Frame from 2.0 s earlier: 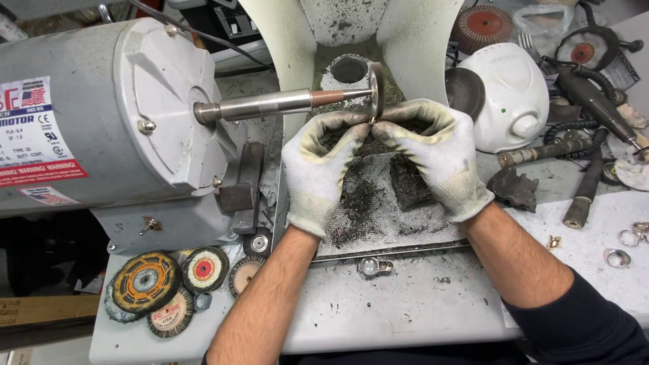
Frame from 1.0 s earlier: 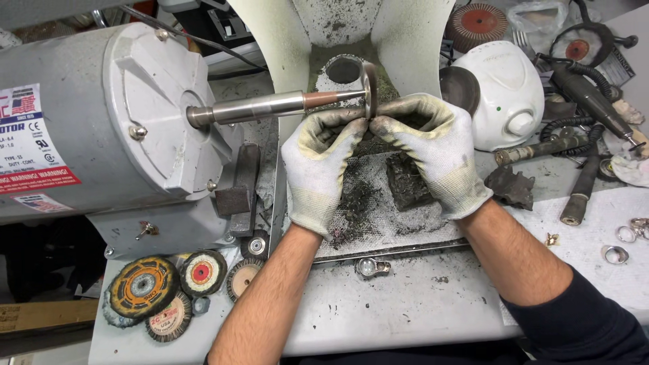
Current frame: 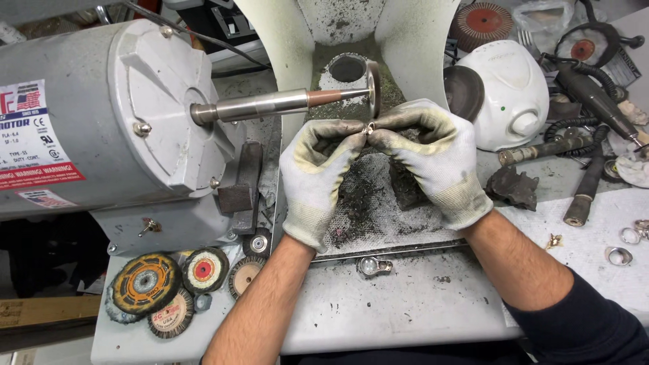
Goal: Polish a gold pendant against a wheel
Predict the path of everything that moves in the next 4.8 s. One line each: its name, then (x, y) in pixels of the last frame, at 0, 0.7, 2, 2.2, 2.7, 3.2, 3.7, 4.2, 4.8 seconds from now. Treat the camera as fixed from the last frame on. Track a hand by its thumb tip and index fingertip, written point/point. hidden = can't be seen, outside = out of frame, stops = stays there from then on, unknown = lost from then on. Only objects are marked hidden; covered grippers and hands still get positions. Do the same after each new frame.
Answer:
left hand: (364, 135)/(350, 127) (361, 132)/(349, 122) (362, 126)/(353, 115) (370, 126)/(359, 115) (366, 143)/(354, 133) (369, 142)/(350, 118) (368, 139)/(351, 123) (362, 139)/(351, 137) (368, 132)/(356, 126)
right hand: (368, 134)/(381, 121) (370, 132)/(381, 119) (371, 122)/(383, 110) (376, 123)/(388, 111) (366, 140)/(376, 125) (367, 138)/(372, 126) (369, 135)/(370, 126) (361, 149)/(368, 128) (377, 121)/(384, 109)

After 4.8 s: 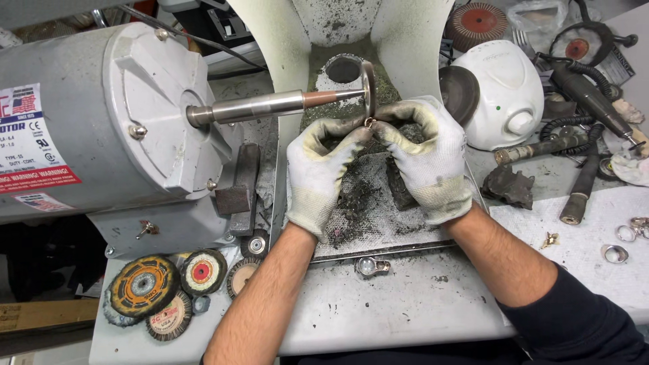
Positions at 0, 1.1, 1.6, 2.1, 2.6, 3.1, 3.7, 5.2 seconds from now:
right hand: (374, 122)/(381, 110) (378, 111)/(382, 105) (381, 112)/(384, 106) (380, 113)/(382, 104) (381, 124)/(383, 112) (380, 121)/(384, 109) (381, 109)/(384, 104) (381, 108)/(383, 104)

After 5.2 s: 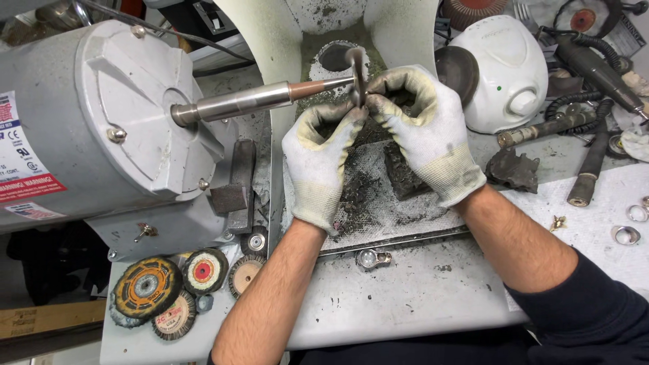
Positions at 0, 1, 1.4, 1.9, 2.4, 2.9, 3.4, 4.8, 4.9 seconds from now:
small gold pendant: (363, 105) (362, 108) (363, 107) (363, 107) (361, 113) (361, 108) (362, 109) (362, 116) (363, 121)
left hand: (359, 112)/(346, 114) (361, 120)/(347, 124) (358, 116)/(348, 119) (359, 118)/(347, 118) (362, 126)/(349, 125) (357, 118)/(348, 116) (355, 123)/(349, 119) (360, 132)/(350, 124) (360, 133)/(352, 126)
right hand: (370, 96)/(372, 91) (372, 106)/(373, 100) (372, 102)/(372, 99) (374, 103)/(377, 99) (374, 108)/(379, 108) (374, 104)/(376, 101) (375, 106)/(382, 107) (377, 116)/(383, 110) (377, 118)/(382, 110)

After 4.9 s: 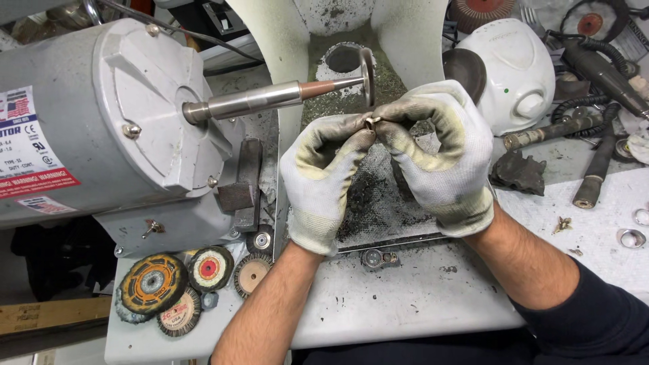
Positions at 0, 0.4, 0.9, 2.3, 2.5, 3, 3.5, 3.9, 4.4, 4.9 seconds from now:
small gold pendant: (371, 122) (375, 127) (374, 124) (367, 113) (369, 112) (369, 110) (370, 108) (373, 106) (379, 124) (379, 130)
left hand: (368, 134)/(360, 127) (364, 137)/(362, 130) (366, 135)/(365, 129) (359, 118)/(358, 117) (364, 119)/(360, 122) (365, 120)/(362, 121) (363, 117)/(360, 119) (368, 119)/(363, 118) (371, 137)/(367, 126) (368, 142)/(366, 129)
right hand: (386, 119)/(391, 111) (387, 125)/(391, 118) (385, 121)/(394, 118) (379, 109)/(384, 103) (381, 106)/(384, 103) (382, 107)/(384, 104) (380, 104)/(384, 103) (382, 103)/(387, 102) (392, 122)/(395, 113) (390, 126)/(393, 121)

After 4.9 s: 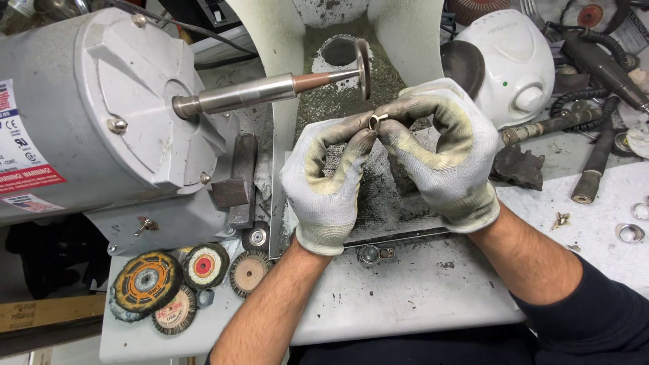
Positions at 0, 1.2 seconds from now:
dark polishing compound block: (406, 170) (363, 128)
left hand: (364, 134)/(362, 121) (322, 128)/(316, 123)
right hand: (386, 117)/(389, 112) (365, 127)/(367, 106)

